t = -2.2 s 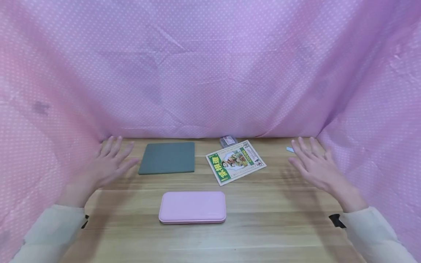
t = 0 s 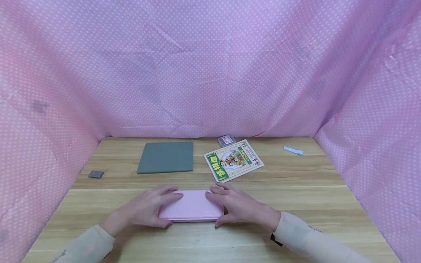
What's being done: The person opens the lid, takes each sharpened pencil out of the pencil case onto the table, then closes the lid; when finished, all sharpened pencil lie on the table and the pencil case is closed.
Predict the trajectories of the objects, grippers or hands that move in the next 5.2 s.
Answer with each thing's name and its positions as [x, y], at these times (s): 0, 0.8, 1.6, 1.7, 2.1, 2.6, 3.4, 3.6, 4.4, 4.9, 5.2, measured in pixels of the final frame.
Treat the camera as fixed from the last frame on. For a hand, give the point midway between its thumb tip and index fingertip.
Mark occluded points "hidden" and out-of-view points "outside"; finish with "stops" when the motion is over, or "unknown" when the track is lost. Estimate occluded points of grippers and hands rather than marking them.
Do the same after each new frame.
pink pencil case: [191, 206] [191, 206] [191, 205] [191, 205] [191, 205] [191, 205] [191, 203] [191, 201] [191, 196] stops
left hand: [174, 211] [174, 210] [174, 211] [174, 210] [174, 210] [174, 209] [162, 199] [159, 197] stops
right hand: [209, 212] [207, 212] [207, 212] [208, 212] [207, 211] [207, 208] [211, 184] [213, 177] [219, 190] [219, 192] [219, 194]

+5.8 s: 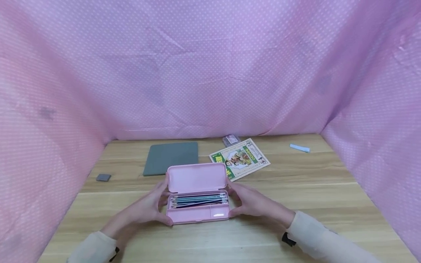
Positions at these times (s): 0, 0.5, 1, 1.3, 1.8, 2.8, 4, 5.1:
dark blue pencil: hidden hidden hidden hidden hidden [197, 198] [219, 186] [270, 179]
right hand: [225, 196] [224, 192] [213, 197] [213, 200] [213, 201] [213, 200] [237, 190] [285, 182]

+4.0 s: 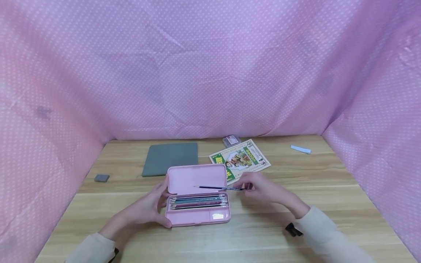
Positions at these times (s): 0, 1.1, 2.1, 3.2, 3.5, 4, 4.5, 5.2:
dark blue pencil: [219, 188] [271, 181] stops
right hand: [237, 192] [286, 184] [285, 183] [236, 185] [218, 196] [211, 203] stops

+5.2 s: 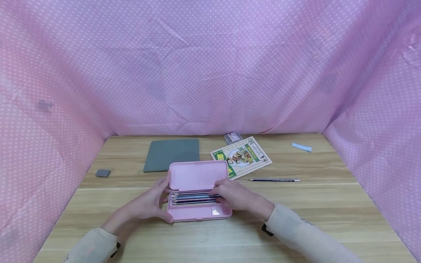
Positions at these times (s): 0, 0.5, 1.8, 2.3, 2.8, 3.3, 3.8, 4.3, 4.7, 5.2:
red pencil: hidden hidden [197, 199] [202, 200] [210, 195] [243, 185] [268, 180] [271, 184] stops
right hand: [212, 200] [211, 200] [211, 201] [214, 204] [227, 201] [259, 189] [281, 184] [283, 186] stops

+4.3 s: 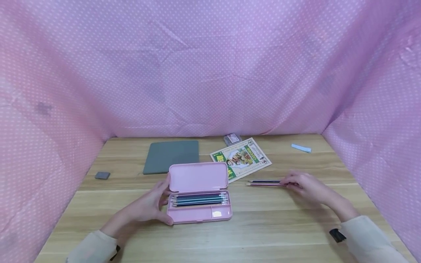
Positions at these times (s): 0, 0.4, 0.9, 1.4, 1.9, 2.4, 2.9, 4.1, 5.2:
right hand: [283, 187] [285, 187] [285, 187] [285, 187] [286, 187] [287, 185] [265, 181] [207, 201] [207, 201]

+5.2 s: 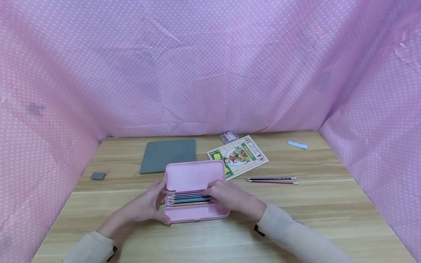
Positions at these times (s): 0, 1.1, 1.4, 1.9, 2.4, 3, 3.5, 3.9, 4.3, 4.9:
teal striped pencil: hidden [194, 195] [195, 194] [199, 190] [230, 185] [272, 184] stops
right hand: [204, 200] [204, 199] [205, 198] [213, 193] [241, 189] [280, 188] [285, 188] stops

